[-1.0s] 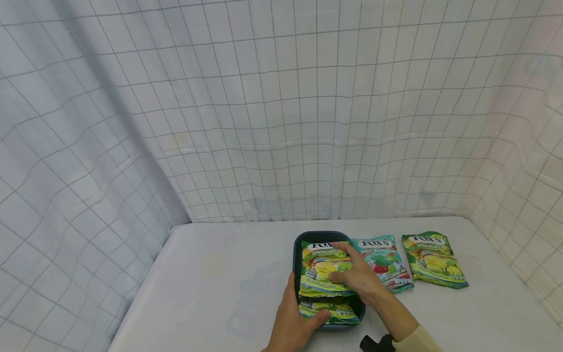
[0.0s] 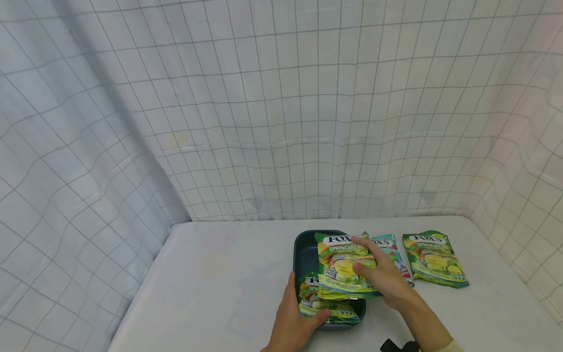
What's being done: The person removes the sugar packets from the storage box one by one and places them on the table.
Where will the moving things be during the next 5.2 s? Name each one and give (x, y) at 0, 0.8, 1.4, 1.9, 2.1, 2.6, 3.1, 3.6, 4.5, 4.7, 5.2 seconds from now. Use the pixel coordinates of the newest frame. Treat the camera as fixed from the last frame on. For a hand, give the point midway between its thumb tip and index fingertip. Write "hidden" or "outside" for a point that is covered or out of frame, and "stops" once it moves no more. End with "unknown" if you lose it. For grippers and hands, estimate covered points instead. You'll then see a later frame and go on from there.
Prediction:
green and yellow Fox's candy packet: (346, 266) (368, 271) (390, 287) (398, 304) (400, 309) (398, 312) (398, 317) stops
right hand: (342, 250) (363, 254) (384, 270) (391, 285) (394, 290) (391, 293) (393, 303) (391, 310) (400, 295) (402, 287) (395, 274)

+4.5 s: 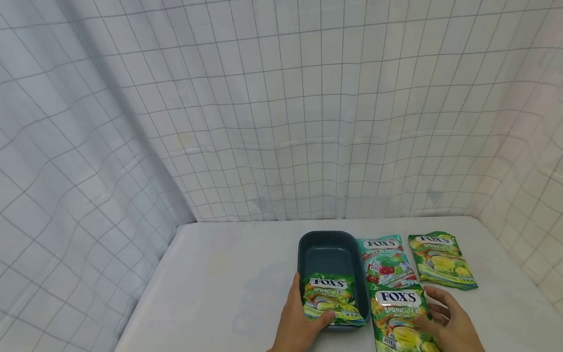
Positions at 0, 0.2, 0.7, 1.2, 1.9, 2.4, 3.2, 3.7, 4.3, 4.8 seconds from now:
right hand: (406, 297) (409, 289) (401, 276) (386, 266) (358, 258) (353, 254) (337, 255) (329, 263) (323, 272) (325, 271)

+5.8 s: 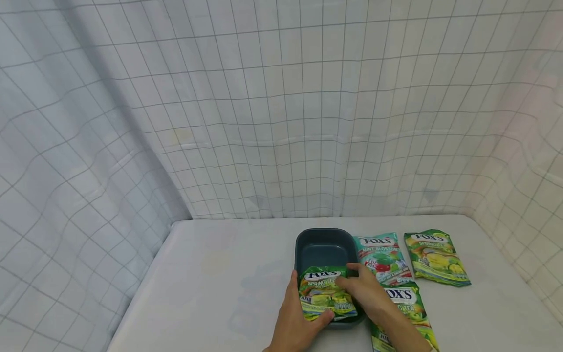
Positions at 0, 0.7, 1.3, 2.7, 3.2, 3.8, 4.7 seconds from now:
green and yellow Fox's candy packet: (326, 293) (325, 291) (327, 286) (354, 273) (375, 272) (395, 272) (427, 275)
right hand: (332, 269) (319, 275) (322, 274) (348, 259) (371, 259) (394, 257) (428, 263)

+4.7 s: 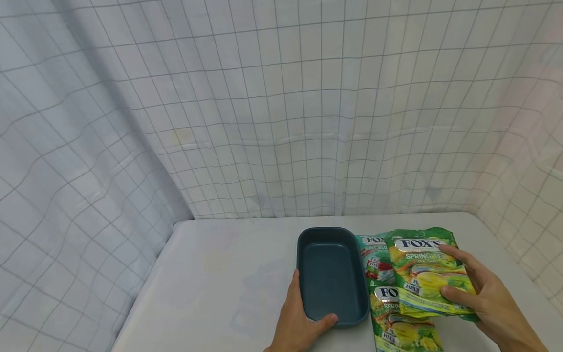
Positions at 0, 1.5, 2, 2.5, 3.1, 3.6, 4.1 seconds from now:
green and yellow Fox's candy packet: (430, 274) (479, 307) (474, 312) (469, 316) (463, 316) stops
right hand: (431, 262) (480, 294) unknown

